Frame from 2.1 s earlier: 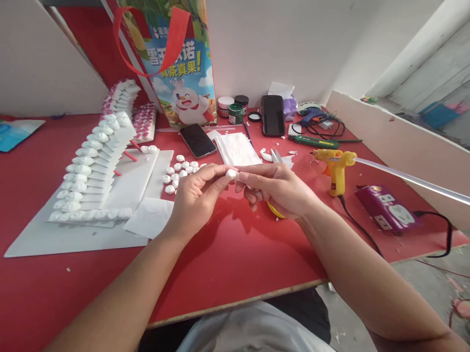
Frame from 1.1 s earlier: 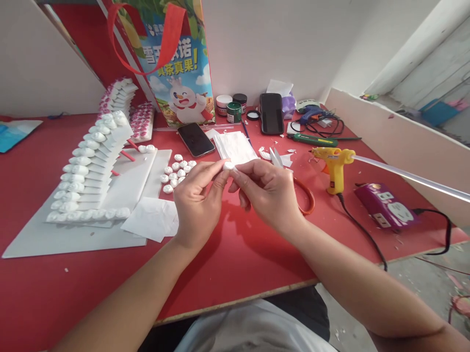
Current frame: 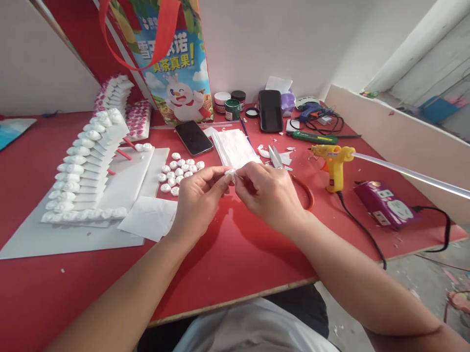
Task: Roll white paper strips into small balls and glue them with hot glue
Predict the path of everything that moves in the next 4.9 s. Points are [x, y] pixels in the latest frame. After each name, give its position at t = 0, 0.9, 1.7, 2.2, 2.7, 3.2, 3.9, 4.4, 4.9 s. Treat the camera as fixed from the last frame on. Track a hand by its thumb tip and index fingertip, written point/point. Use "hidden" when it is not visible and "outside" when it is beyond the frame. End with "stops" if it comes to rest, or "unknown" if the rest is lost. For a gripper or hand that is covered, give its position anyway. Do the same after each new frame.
small white paper ball: [231, 174] [228, 181] [228, 176] [213, 180] [229, 179] [226, 176] [217, 166] stops
yellow hot glue gun: [334, 159] [334, 159] [334, 159] [334, 159] [334, 159] [334, 159] [323, 139] [267, 169] [260, 173]
left hand: [236, 175]/[237, 173] [241, 187]/[224, 183] [233, 178]/[232, 174] [216, 178]/[219, 187] [229, 179]/[230, 177] [227, 174]/[226, 175] [218, 164]/[215, 167] [215, 163]/[209, 167] [218, 165]/[215, 169]
right hand: [240, 179]/[242, 186] [241, 187]/[232, 191] [235, 181]/[230, 182] [245, 172]/[240, 170] [234, 180]/[238, 183] [319, 186]/[335, 198] [296, 156]/[296, 162] [252, 179]/[257, 192] [246, 181]/[257, 197]

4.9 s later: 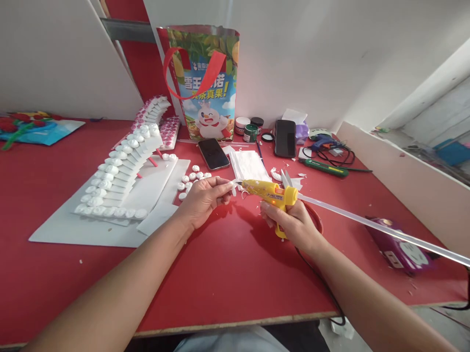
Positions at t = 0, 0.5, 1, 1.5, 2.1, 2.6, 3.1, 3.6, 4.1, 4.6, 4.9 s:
small white paper ball: [234, 184] [234, 184] [235, 186] [234, 184] [234, 185] [233, 184] [234, 185] [237, 187] [241, 191] stops
yellow hot glue gun: [274, 197] [274, 197] [273, 197] [276, 196] [277, 196] [277, 196] [334, 183] [339, 195] stops
left hand: [236, 184]/[231, 187] [237, 185]/[230, 186] [238, 186]/[231, 189] [236, 185]/[230, 186] [237, 186]/[230, 187] [236, 184]/[230, 186] [235, 185]/[231, 188] [238, 187]/[234, 191] [241, 190]/[237, 193] [242, 191]/[239, 193] [243, 191]/[242, 193]
right hand: [260, 202]/[268, 218] [259, 204]/[272, 221] [259, 204]/[272, 220] [261, 202]/[274, 218] [262, 202]/[274, 217] [262, 201]/[274, 217] [312, 184]/[316, 201] [324, 197]/[342, 215] [280, 208]/[272, 198] [250, 196]/[246, 191] [251, 197]/[244, 192]

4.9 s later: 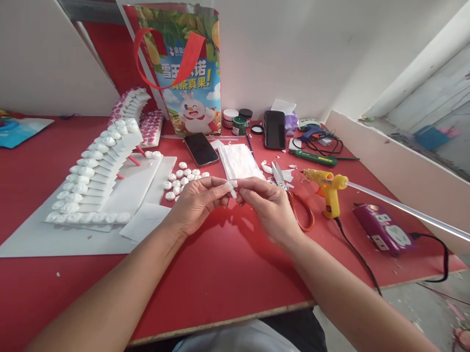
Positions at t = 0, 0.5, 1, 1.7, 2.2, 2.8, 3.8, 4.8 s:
small white paper ball: [232, 185] [232, 188] [231, 188] [230, 187] [233, 190] [235, 191] [232, 191] [232, 194]
left hand: [232, 186]/[231, 188] [235, 189]/[229, 192] [236, 189]/[228, 192] [235, 188]/[227, 190] [238, 193]/[231, 193] [238, 193]/[239, 188] [235, 193]/[243, 191] [235, 196]/[239, 191]
right hand: [240, 192]/[233, 187] [244, 194]/[229, 190] [243, 197]/[228, 191] [238, 198]/[226, 185] [234, 191]/[237, 193] [236, 195]/[237, 189] [242, 198]/[236, 198] [237, 197]/[241, 201]

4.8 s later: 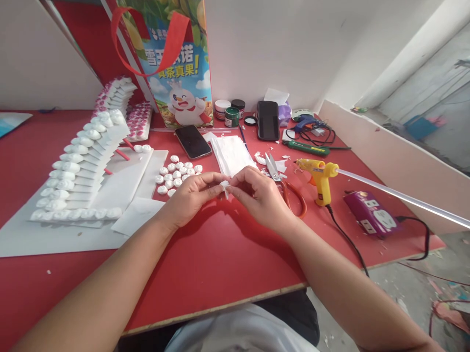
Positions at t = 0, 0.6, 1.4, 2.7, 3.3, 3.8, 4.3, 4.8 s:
yellow hot glue gun: [320, 173] [320, 173] [320, 173] [322, 171] [281, 197] [275, 196] stops
left hand: [227, 186]/[232, 182] [224, 187]/[228, 188] [225, 182]/[231, 175] [223, 179]/[223, 185] [231, 183]/[231, 187] [231, 183]/[231, 185] [226, 179]/[226, 182] [227, 181]/[227, 186]
right hand: [229, 187]/[234, 192] [232, 187]/[230, 181] [235, 194]/[238, 191] [309, 183]/[326, 191] [266, 207]/[267, 222] [261, 206]/[268, 223] [262, 208]/[275, 228] [260, 204]/[273, 224]

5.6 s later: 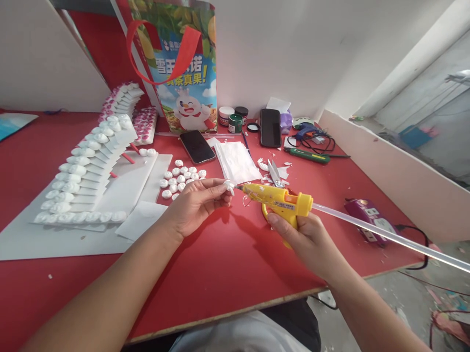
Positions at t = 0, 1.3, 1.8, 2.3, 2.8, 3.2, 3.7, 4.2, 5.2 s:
small white paper ball: [228, 186] [229, 187] [224, 185] [225, 186] [227, 189] [227, 187] [225, 186] [228, 189] [220, 178]
yellow hot glue gun: [283, 203] [333, 188] stops
left hand: [230, 186]/[231, 188] [230, 185]/[233, 188] [223, 189]/[228, 184] [228, 188]/[229, 188] [232, 189]/[232, 190] [232, 187]/[233, 187] [227, 188]/[225, 187] [229, 191]/[232, 190] [221, 179]/[217, 178]
right hand: [266, 213]/[272, 231] [329, 217]/[345, 199] [245, 187]/[225, 173] [248, 195]/[226, 181] [252, 197]/[230, 194] [247, 196]/[223, 184] [251, 198]/[229, 179] [246, 201]/[222, 186] [233, 199]/[221, 179]

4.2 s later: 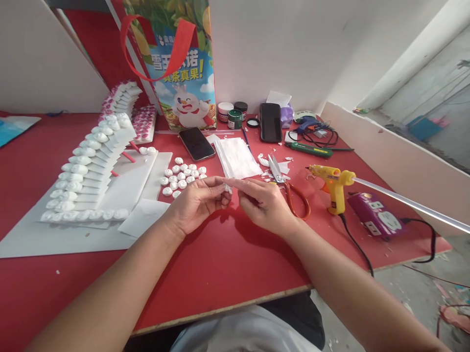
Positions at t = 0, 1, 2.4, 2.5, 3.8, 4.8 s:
small white paper ball: [227, 185] [219, 174] [227, 178] [230, 182] [231, 181] [232, 178]
scissors with yellow and red handles: [281, 184] [281, 184] [281, 184] [281, 184] [280, 185] [295, 194]
left hand: [228, 186]/[231, 186] [220, 175]/[216, 174] [230, 180]/[228, 178] [232, 184]/[231, 181] [234, 183]/[232, 180] [228, 183]/[229, 176]
right hand: [246, 197]/[222, 182] [232, 194]/[221, 175] [244, 171]/[246, 180] [234, 183]/[236, 180] [262, 184]/[271, 187] [276, 211]/[291, 191]

